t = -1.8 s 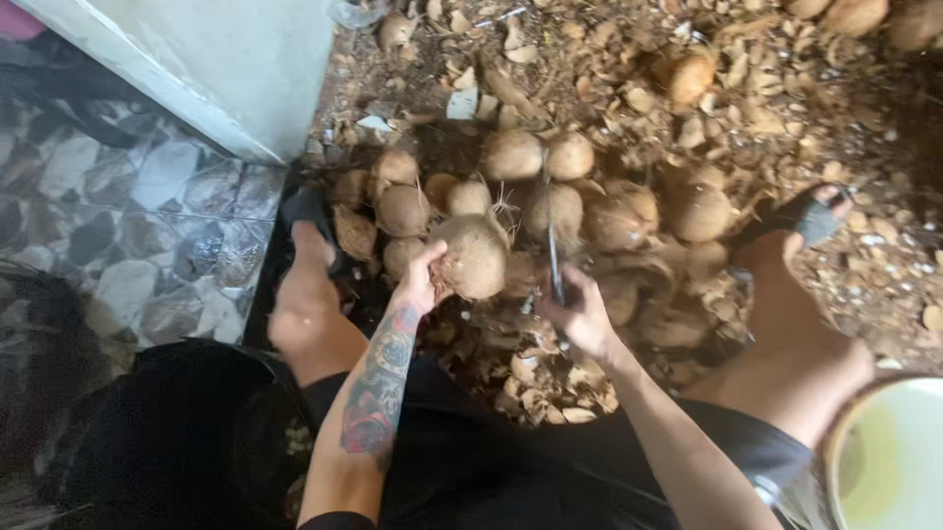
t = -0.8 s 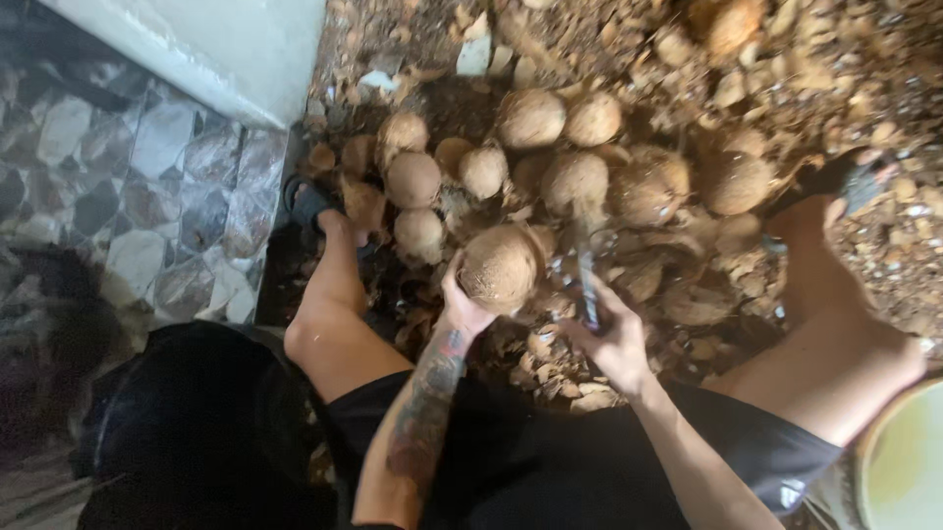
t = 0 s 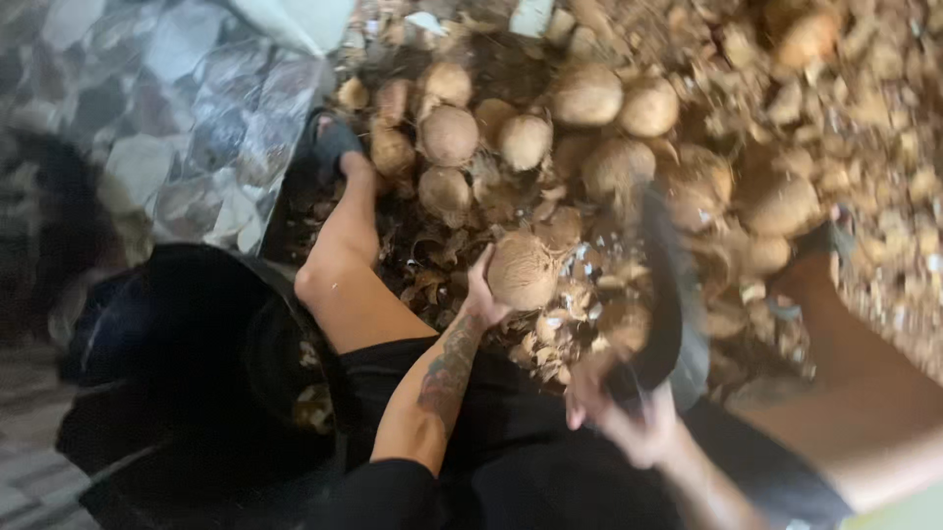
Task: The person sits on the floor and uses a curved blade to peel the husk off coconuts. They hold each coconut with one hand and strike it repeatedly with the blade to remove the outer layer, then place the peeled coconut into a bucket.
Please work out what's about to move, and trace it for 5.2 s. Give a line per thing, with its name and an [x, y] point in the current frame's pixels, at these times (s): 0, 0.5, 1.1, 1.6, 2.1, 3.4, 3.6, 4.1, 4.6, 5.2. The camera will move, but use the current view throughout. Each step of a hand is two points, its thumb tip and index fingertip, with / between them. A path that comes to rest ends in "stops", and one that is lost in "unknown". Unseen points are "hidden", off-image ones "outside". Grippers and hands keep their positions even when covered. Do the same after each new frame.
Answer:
brown coconut: [522, 271] [523, 268] [530, 267] [528, 265] [528, 278] [530, 265] [528, 268] [533, 251] [535, 260] [536, 266]
curved machete blade: [666, 302] [590, 306] [633, 325] [609, 326] [559, 316] [573, 301] [568, 313] [546, 287] [577, 316] [666, 482]
left hand: [492, 247]/[525, 247] [496, 247]/[520, 245] [513, 251]/[530, 247] [507, 250]/[526, 244] [507, 242]/[528, 246] [512, 244]/[530, 250] [508, 242]/[532, 249] [498, 237]/[527, 232] [511, 240]/[531, 238] [506, 243]/[531, 247]
right hand: [576, 385]/[580, 409] [581, 404]/[582, 399] [586, 420]/[587, 423] [579, 410]/[580, 416] [551, 383]/[559, 404] [572, 372]/[585, 375] [569, 366]/[593, 348] [530, 379]/[534, 381] [577, 375]/[586, 377] [593, 398]/[593, 392]

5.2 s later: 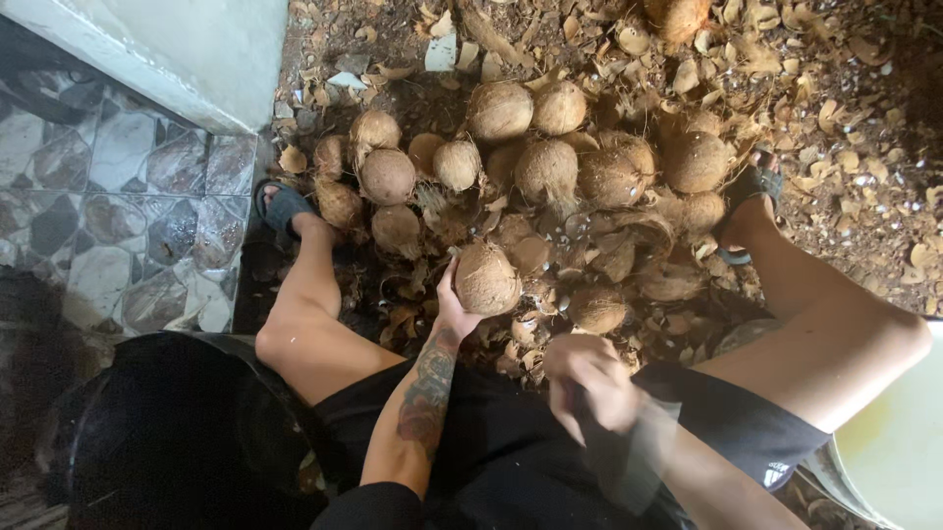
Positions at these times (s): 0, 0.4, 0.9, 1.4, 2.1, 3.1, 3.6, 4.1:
curved machete blade: [637, 449] [583, 293] [545, 324] [556, 332] [618, 340] [559, 323] [534, 322] [648, 349]
left hand: [453, 265]/[479, 263] [445, 266]/[480, 260] [442, 268]/[470, 259] [433, 272]/[473, 257] [437, 270]/[468, 262] [447, 268]/[468, 263] stops
right hand: [555, 388]/[552, 382] [573, 353]/[571, 364] [555, 379]/[569, 403] [565, 383]/[569, 400] [622, 445]/[609, 414] [550, 370]/[559, 383] [554, 369]/[547, 349] [564, 365]/[558, 369]

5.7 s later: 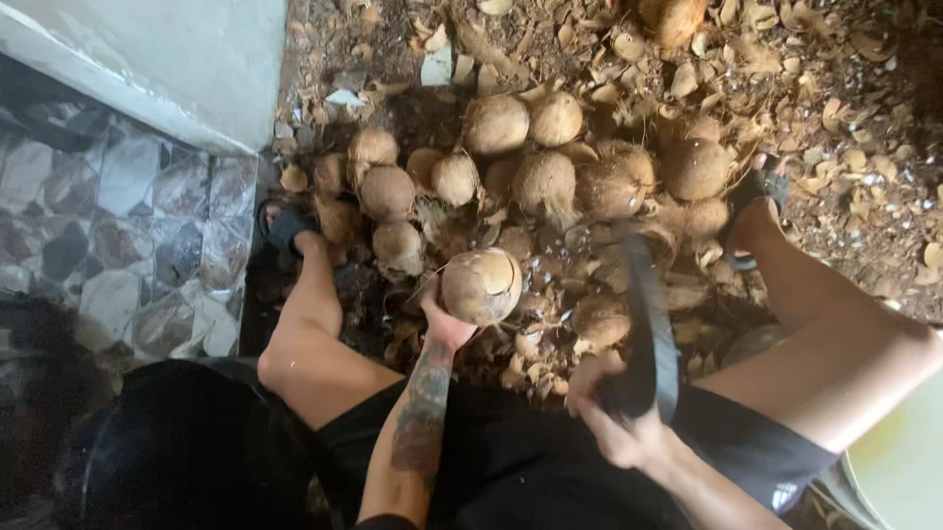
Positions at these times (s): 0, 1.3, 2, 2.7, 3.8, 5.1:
curved machete blade: [648, 331] [676, 424] [583, 311] [558, 344] [578, 363] [547, 346]
left hand: [435, 283]/[471, 272] [437, 286]/[472, 282] [425, 289]/[475, 265] [465, 281]/[479, 281] [446, 274]/[478, 277] [443, 284]/[472, 276]
right hand: [581, 404]/[585, 406] [576, 413]/[582, 423] [572, 393]/[573, 395] [558, 396]/[568, 415] [560, 393]/[565, 372] [550, 383]/[546, 382]

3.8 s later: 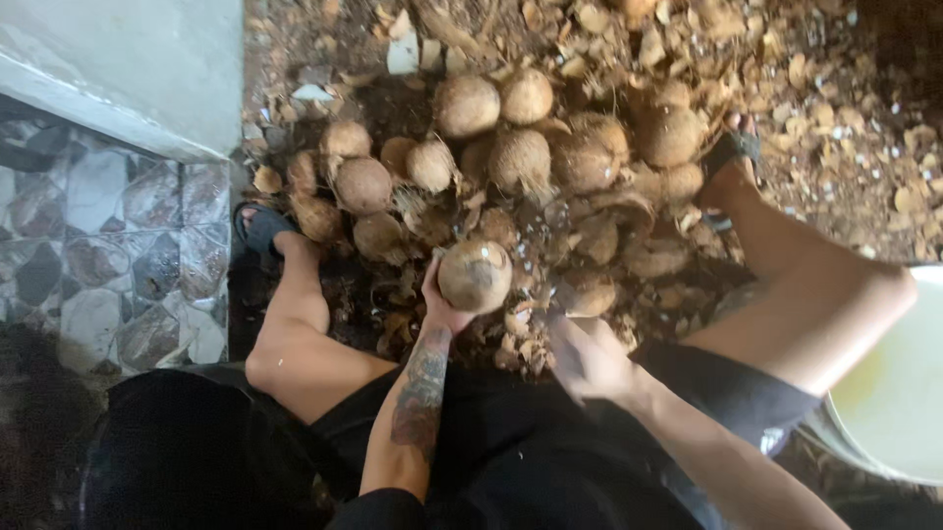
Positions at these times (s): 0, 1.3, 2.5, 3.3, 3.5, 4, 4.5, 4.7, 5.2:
curved machete blade: [564, 336] [534, 323] [710, 438] [520, 318] [537, 281] [533, 307] [579, 251] [550, 333] [695, 377]
right hand: [549, 367]/[553, 346] [540, 359]/[536, 359] [566, 368]/[571, 374] [551, 372]/[540, 357] [547, 359]/[556, 362] [538, 375]/[556, 392] [526, 362]/[526, 372] [543, 367]/[545, 364] [549, 364]/[553, 365]

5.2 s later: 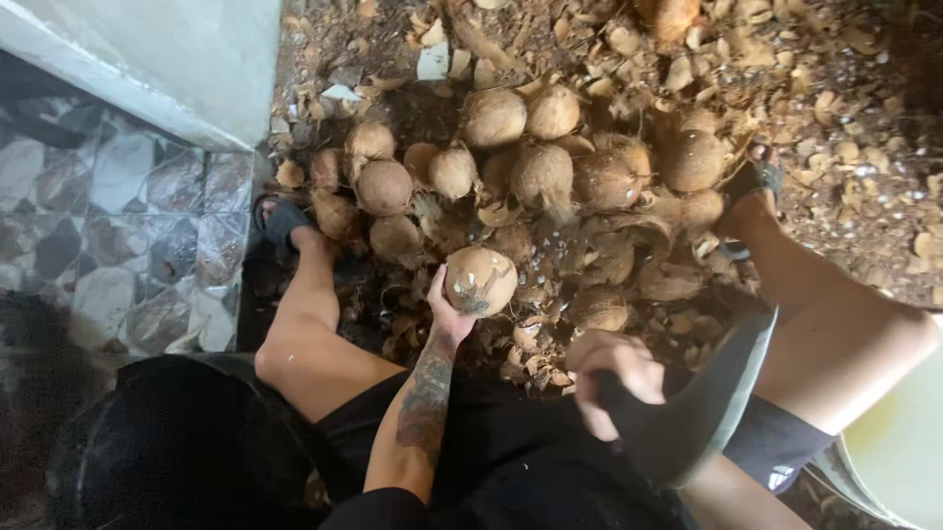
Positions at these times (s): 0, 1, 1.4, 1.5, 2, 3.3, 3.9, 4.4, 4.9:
brown coconut: [480, 281] [470, 258] [481, 269] [478, 264] [487, 280] [483, 279] [480, 279] [471, 270] [480, 277]
curved machete blade: [715, 397] [576, 290] [552, 327] [559, 310] [736, 457] [741, 422] [722, 426] [604, 282] [549, 280]
left hand: [445, 263]/[467, 263] [425, 257]/[453, 246] [440, 265]/[466, 257] [435, 262]/[459, 251] [459, 259]/[486, 257] [453, 268]/[480, 262] [446, 269]/[472, 267] [429, 266]/[457, 262] [441, 267]/[464, 262]
right hand: [565, 372]/[568, 374] [565, 369]/[569, 380] [546, 367]/[556, 384] [556, 368]/[564, 385] [575, 378]/[578, 377] [568, 371]/[572, 364] [566, 365]/[568, 375] [575, 358]/[575, 364] [562, 370]/[572, 376]

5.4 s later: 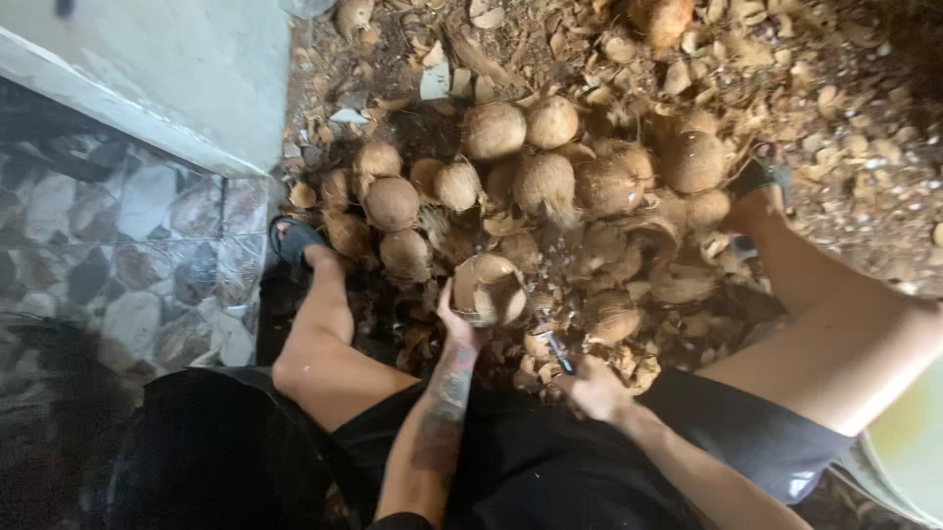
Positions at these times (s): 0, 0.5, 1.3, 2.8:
brown coconut: [488, 290] [471, 273] [481, 274] [492, 287]
curved machete blade: [554, 342] [554, 338] [549, 285] [570, 301]
left hand: [448, 280]/[484, 271] [430, 278]/[475, 253] [439, 267]/[478, 256] [450, 280]/[480, 274]
right hand: [556, 382]/[557, 392] [560, 411]/[570, 427] [566, 371]/[565, 367] [567, 372]/[570, 370]

